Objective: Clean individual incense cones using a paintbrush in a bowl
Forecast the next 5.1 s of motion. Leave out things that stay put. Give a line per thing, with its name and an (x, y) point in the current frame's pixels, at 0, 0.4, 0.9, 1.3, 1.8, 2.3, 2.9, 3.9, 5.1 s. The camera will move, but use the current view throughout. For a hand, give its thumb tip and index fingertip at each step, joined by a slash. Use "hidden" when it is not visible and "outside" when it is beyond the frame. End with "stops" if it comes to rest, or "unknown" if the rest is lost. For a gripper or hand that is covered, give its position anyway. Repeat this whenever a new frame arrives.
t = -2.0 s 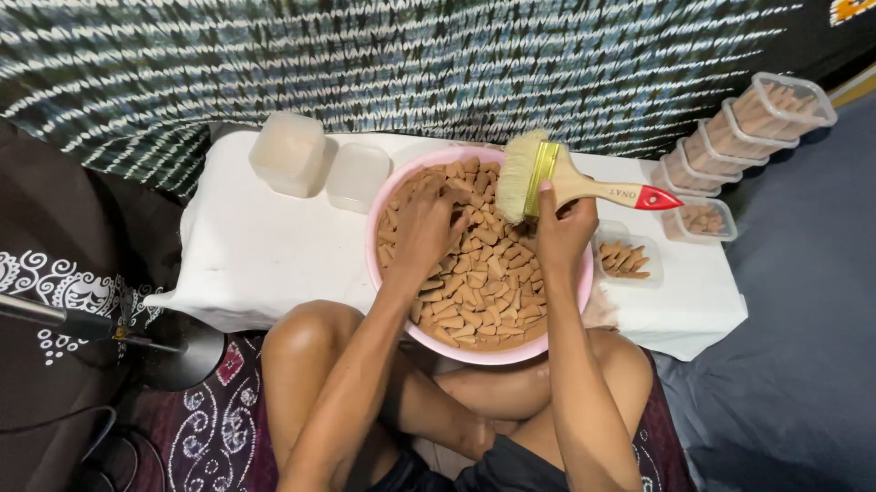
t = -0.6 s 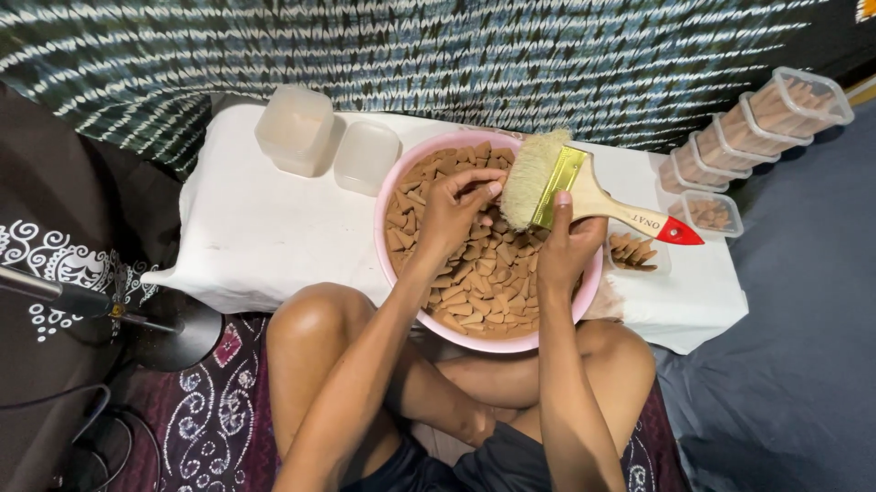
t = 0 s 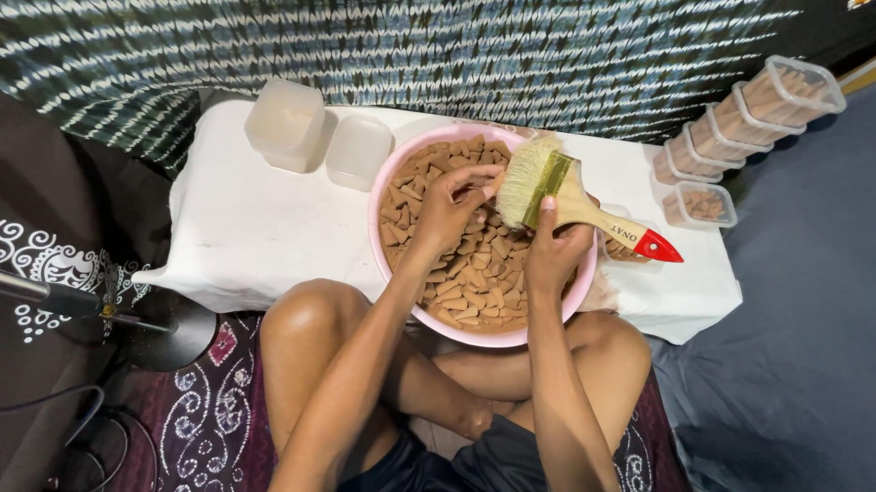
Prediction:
right hand: (549, 199)/(556, 203) (551, 203)/(555, 200) (557, 209)/(567, 202) (559, 217)/(570, 209) (567, 206)/(581, 195) (560, 211)/(573, 203) (564, 209)/(579, 198) (565, 201)/(578, 192) (568, 202)/(578, 200)

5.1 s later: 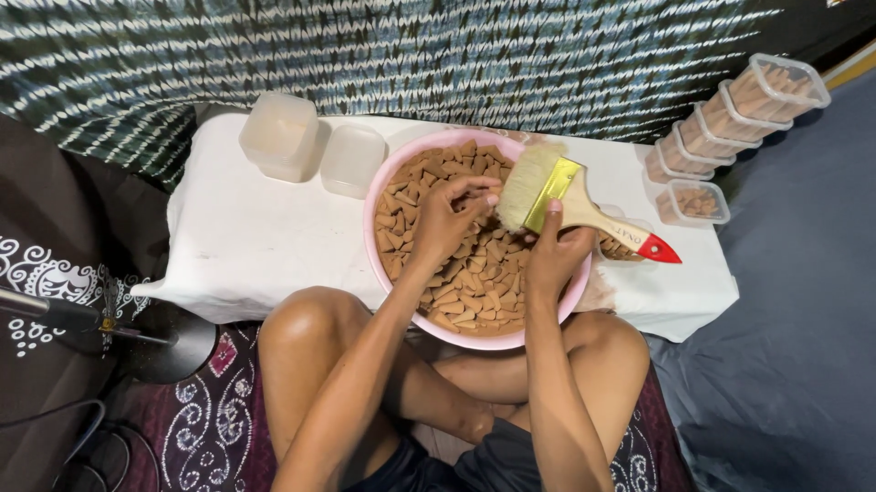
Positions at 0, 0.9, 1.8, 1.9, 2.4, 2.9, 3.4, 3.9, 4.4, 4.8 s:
left hand: (493, 195)/(494, 179) (488, 190)/(482, 171) (479, 187)/(484, 177) (486, 186)/(492, 177) (475, 183)/(482, 183) (485, 189)/(491, 190) (495, 200)/(489, 178) (495, 194)/(493, 177) (477, 183)/(485, 169) (489, 190)/(488, 174)
right hand: (558, 204)/(569, 202) (550, 200)/(558, 197) (560, 202)/(560, 202) (559, 204)/(562, 204) (543, 221)/(555, 211) (547, 210)/(564, 196) (559, 218)/(567, 215) (563, 215)/(570, 212) (539, 213)/(550, 206) (553, 213)/(559, 211)

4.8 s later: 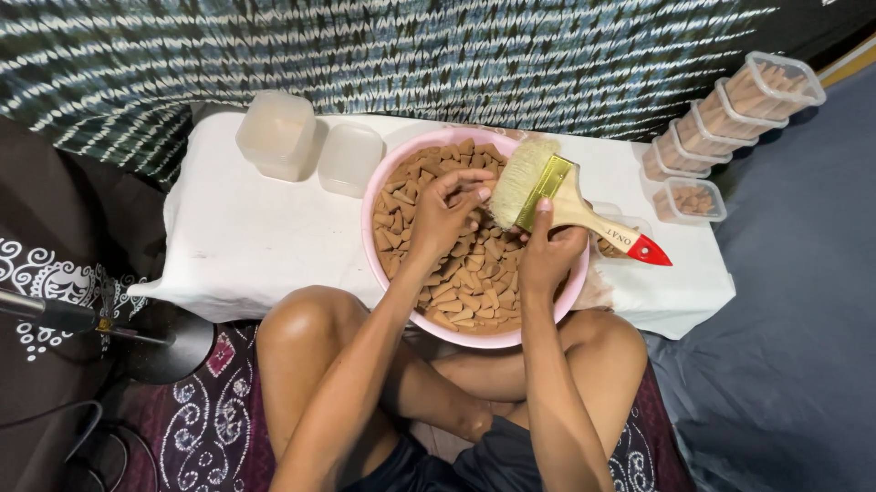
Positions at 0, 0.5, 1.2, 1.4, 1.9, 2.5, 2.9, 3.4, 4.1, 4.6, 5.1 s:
left hand: (487, 188)/(486, 172) (476, 183)/(481, 166) (484, 186)/(488, 170) (479, 182)/(485, 164) (482, 184)/(481, 166) (475, 186)/(481, 171) (468, 180)/(473, 168) (480, 184)/(476, 168) (481, 184)/(494, 169) (477, 186)/(472, 166) (483, 194)/(488, 184)
right hand: (551, 211)/(557, 209) (535, 210)/(548, 201) (559, 212)/(560, 214) (536, 208)/(550, 201) (538, 210)/(552, 204) (546, 205)/(556, 199) (528, 210)/(542, 199) (538, 207)/(548, 205) (547, 209)/(564, 200) stops

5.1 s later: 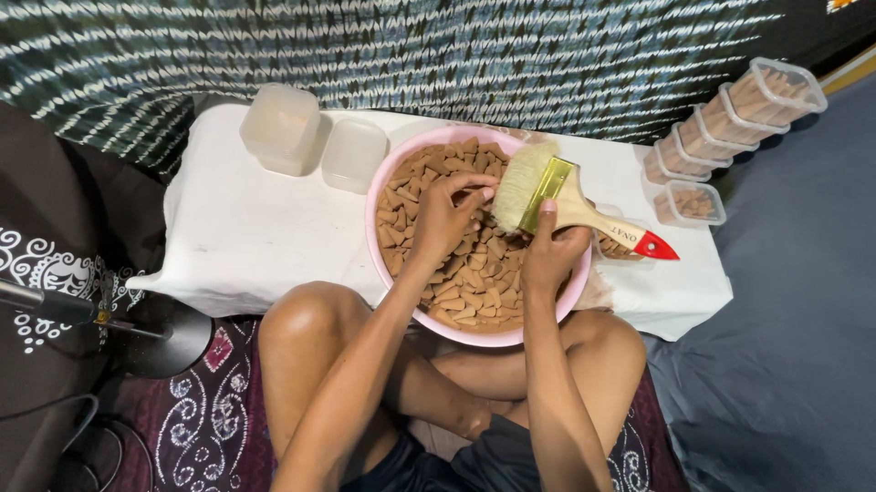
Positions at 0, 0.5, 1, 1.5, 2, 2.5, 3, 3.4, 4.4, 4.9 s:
left hand: (490, 192)/(496, 182) (488, 191)/(486, 166) (496, 194)/(496, 167) (493, 191)/(491, 170) (495, 189)/(492, 171) (491, 187)/(497, 171) (488, 190)/(496, 177) (496, 189)/(495, 170) (481, 182)/(493, 169) (489, 179)/(491, 162)

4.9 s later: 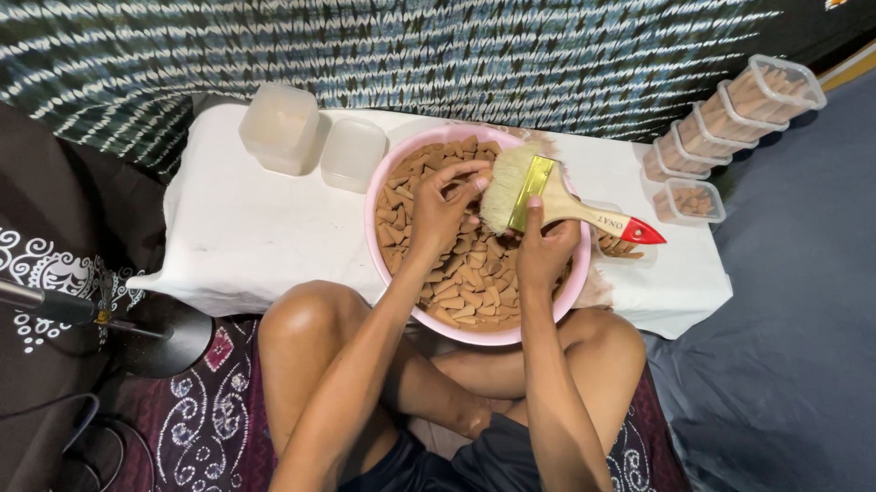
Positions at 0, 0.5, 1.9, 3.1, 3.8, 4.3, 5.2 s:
wide wooden paintbrush with red tip: (557, 201) (554, 202) (585, 203) (724, 250) (730, 248) (659, 209) (600, 205)
small brown incense cone: (486, 175) (484, 175) (506, 179) (633, 250) hidden hidden hidden
left hand: (487, 177)/(488, 161) (479, 177)/(477, 160) (513, 186)/(510, 164) (627, 250)/(627, 246) (601, 205)/(599, 209) (525, 202)/(530, 194) (519, 199)/(523, 179)
right hand: (535, 209)/(548, 202) (527, 209)/(541, 200) (564, 197)/(567, 192) (722, 247)/(712, 245) (719, 235)/(713, 237) (636, 206)/(656, 194) (582, 203)/(593, 197)

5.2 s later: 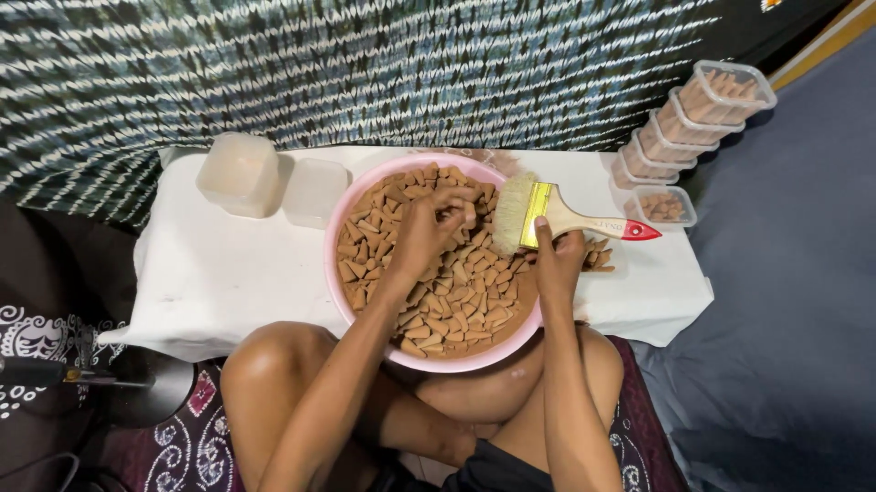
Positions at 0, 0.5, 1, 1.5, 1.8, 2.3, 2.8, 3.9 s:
wide wooden paintbrush with red tip: (563, 219) (553, 239) (552, 235) (549, 237) (543, 236) (549, 236) (562, 238) (551, 236)
small brown incense cone: (464, 209) (473, 227) (474, 222) (477, 222) (472, 219) (473, 218) (483, 223) (478, 217)
right hand: (544, 219)/(556, 210) (527, 243)/(542, 228) (527, 236)/(537, 227) (522, 240)/(524, 235) (521, 249)/(523, 253) (525, 249)/(528, 245) (548, 235)/(549, 239) (534, 243)/(540, 247)

